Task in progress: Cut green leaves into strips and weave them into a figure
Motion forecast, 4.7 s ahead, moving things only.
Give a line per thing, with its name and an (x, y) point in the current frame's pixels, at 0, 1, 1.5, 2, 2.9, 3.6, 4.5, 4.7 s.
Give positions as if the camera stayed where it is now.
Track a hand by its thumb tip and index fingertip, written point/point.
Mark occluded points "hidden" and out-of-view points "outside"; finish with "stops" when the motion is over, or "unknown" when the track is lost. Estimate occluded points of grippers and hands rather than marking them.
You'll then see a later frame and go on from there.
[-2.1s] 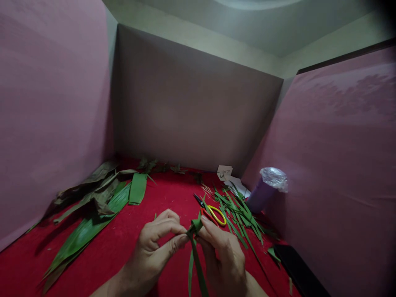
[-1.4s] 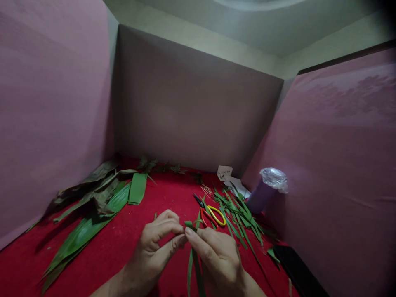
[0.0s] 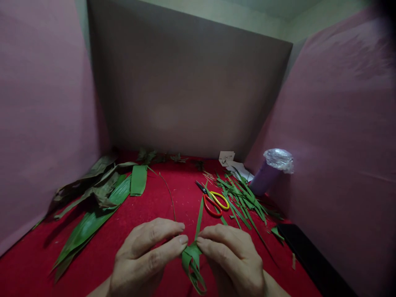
partly woven green leaf figure: (191, 254) (186, 236) (196, 259) (195, 258) (193, 222) (190, 217) (191, 219) (190, 221)
left hand: (176, 246)/(191, 245) (181, 232)/(188, 233) (185, 258)/(198, 250) (182, 256)/(192, 250) (192, 223)/(194, 231) (191, 217)/(191, 223) (193, 219)/(194, 223) (194, 221)/(192, 227)
right hand: (209, 249)/(196, 245) (201, 245)/(192, 250) (205, 253)/(195, 246) (203, 256)/(194, 255) (195, 223)/(194, 236) (201, 218)/(195, 226) (196, 225)/(197, 238) (194, 227)/(196, 240)

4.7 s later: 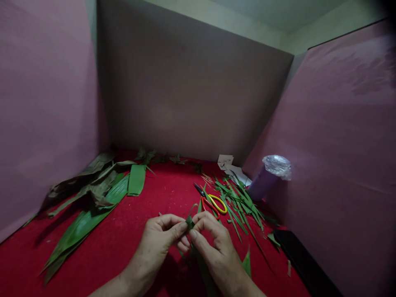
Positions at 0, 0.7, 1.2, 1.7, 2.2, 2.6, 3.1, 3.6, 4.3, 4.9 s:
partly woven green leaf figure: (190, 224) (191, 225) (188, 223) (188, 224) (190, 223) (190, 222) (187, 232) (186, 234) (189, 227) (190, 227)
right hand: (194, 230)/(195, 244) (195, 228)/(200, 241) (193, 225)/(197, 239) (193, 226)/(193, 239) (199, 220)/(195, 229) (196, 224)/(195, 233) (193, 234)/(194, 244) (193, 237)/(194, 248) (195, 232)/(196, 243) (198, 220)/(197, 230)

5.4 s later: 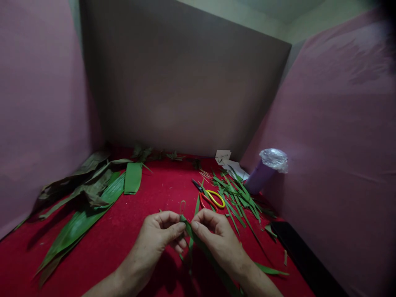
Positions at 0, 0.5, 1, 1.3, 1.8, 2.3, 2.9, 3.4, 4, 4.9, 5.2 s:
left hand: (190, 225)/(187, 230) (187, 222)/(186, 226) (188, 221)/(186, 225) (192, 225)/(189, 230) (191, 225)/(188, 228) (191, 224)/(188, 225) (191, 225)/(181, 221) (191, 227)/(187, 223) (192, 228)/(188, 228) (190, 222)/(186, 222) (190, 224)/(186, 223)
right hand: (192, 221)/(194, 231) (194, 223)/(193, 229) (194, 227)/(190, 233) (191, 227)/(189, 233) (190, 227)/(188, 240) (190, 224)/(185, 235) (191, 226)/(188, 238) (192, 230)/(187, 240) (193, 229)/(190, 238) (196, 229)/(192, 228) (192, 230)/(193, 231)

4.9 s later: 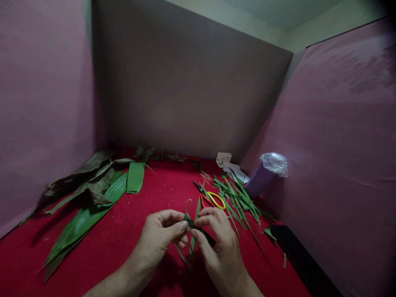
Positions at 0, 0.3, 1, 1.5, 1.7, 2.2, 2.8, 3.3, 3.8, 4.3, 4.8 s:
left hand: (193, 221)/(189, 221) (193, 224)/(188, 223) (194, 226)/(190, 225) (194, 224)/(190, 226) (191, 221)/(189, 222) (189, 219)/(189, 219) (190, 221)/(190, 222) (194, 222)/(192, 225) (188, 217)/(189, 221) stops
right hand: (198, 229)/(195, 228) (195, 230)/(195, 231) (196, 229)/(193, 235) (195, 229)/(192, 235) (195, 222)/(193, 230) (192, 220)/(188, 226) (192, 224)/(192, 232) (192, 216)/(193, 225) (199, 211)/(195, 217) (189, 224)/(191, 227) (187, 222)/(190, 232)

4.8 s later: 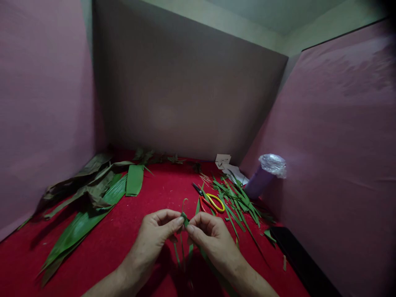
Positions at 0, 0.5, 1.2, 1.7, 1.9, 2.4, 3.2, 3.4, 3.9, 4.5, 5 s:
right hand: (186, 225)/(189, 234) (187, 222)/(190, 233) (189, 222)/(191, 232) (186, 225)/(189, 234) (186, 225)/(189, 233) (193, 234)/(193, 239) (222, 245)/(209, 237) (222, 231)/(216, 242) (180, 261)/(190, 233) (196, 246)/(187, 234) (202, 232)/(196, 235)

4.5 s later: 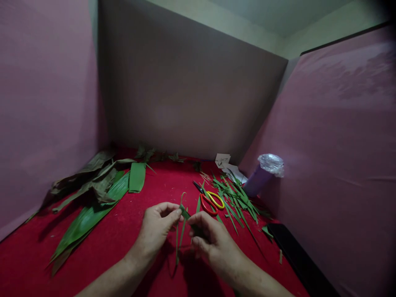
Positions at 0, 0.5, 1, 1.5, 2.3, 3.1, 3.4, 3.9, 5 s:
partly woven green leaf figure: (185, 214) (186, 216) (187, 218) (190, 222) (189, 223) (189, 221) (188, 220) (190, 224) (189, 220)
left hand: (185, 210)/(184, 212) (185, 210)/(184, 213) (188, 212)/(187, 217) (192, 220)/(190, 224) (190, 219)/(188, 221) (192, 219)/(190, 224) (192, 219)/(189, 224) (191, 218)/(188, 223) (187, 215)/(187, 220)
right hand: (198, 239)/(189, 227) (204, 226)/(198, 229) (201, 212)/(198, 218) (199, 203)/(196, 208) (210, 205)/(207, 211) (207, 216)/(203, 215) (202, 215)/(194, 213) (207, 211)/(199, 212) (214, 203)/(212, 210)

